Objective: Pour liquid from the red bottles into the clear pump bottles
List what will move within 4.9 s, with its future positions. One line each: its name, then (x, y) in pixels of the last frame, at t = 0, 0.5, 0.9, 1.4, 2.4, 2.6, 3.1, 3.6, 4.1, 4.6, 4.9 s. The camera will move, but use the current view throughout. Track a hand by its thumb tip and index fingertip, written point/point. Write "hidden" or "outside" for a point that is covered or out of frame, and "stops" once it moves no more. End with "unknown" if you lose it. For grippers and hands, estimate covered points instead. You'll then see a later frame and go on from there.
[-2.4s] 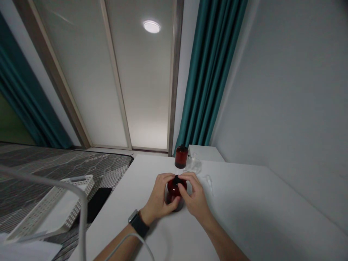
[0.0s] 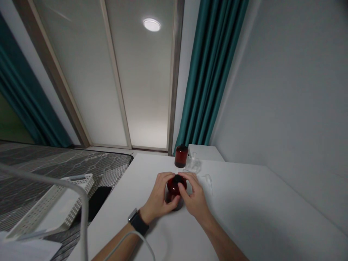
wide dark red bottle: (175, 188) (175, 188) (175, 187) (175, 187) (175, 187) (175, 187) (175, 188) (177, 188) (165, 179) (161, 172) (162, 173)
black bottle cap: (178, 178) (178, 179) (179, 177) (178, 178) (178, 178) (179, 178) (179, 178) (178, 178) (166, 169) (161, 161) (161, 161)
left hand: (177, 195)/(177, 177) (177, 195)/(176, 178) (177, 193)/(176, 176) (177, 194)/(176, 175) (177, 194)/(175, 175) (177, 194)/(176, 175) (177, 194)/(177, 177) (178, 197)/(175, 173) (168, 183)/(163, 164) (163, 174)/(156, 158) (166, 183)/(167, 170)
right hand: (181, 183)/(177, 175) (181, 183)/(178, 176) (180, 182)/(176, 172) (179, 181)/(175, 174) (179, 181)/(175, 175) (180, 181)/(176, 175) (181, 181)/(180, 177) (192, 174)/(188, 171) (189, 182)/(192, 169) (188, 183)/(192, 168) (187, 186)/(192, 168)

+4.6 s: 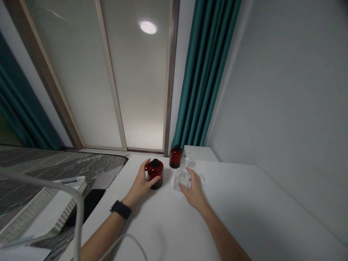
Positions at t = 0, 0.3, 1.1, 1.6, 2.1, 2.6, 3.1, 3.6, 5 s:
clear faceted bottle: (182, 181) (182, 181) (177, 189) (179, 192) (180, 192) (180, 192) (181, 194) (180, 195) (179, 196)
clear pump head with tube: (202, 179) (202, 179) (202, 179) (202, 178) (201, 176) (199, 177) (197, 171) (186, 179) (181, 187)
left hand: (157, 175)/(151, 159) (160, 183)/(160, 170) (174, 196)/(173, 177) (174, 197)/(174, 178) (174, 197)/(174, 179) (174, 197)/(175, 179) (175, 201)/(176, 181) (176, 202)/(177, 181) (176, 204)/(175, 183)
right hand: (182, 183)/(186, 168) (181, 186)/(186, 168) (178, 197)/(178, 175) (193, 178)/(189, 172) (200, 177)/(199, 171) (195, 177)/(195, 173) (197, 170)/(199, 168) (185, 181)/(185, 174) (183, 191)/(180, 184)

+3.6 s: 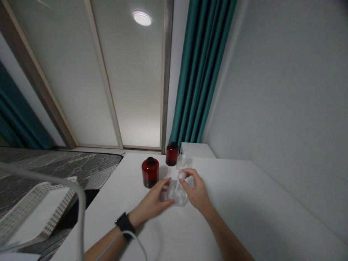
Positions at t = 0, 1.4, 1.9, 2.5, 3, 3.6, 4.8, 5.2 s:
clear pump head with tube: (182, 177) (177, 185) stops
right hand: (181, 179)/(181, 172) (179, 190)/(176, 183) (179, 190)/(176, 183) (179, 190)/(176, 182) (180, 190)/(175, 179) (180, 192)/(174, 178) (178, 192)/(174, 174) (179, 193)/(175, 172)

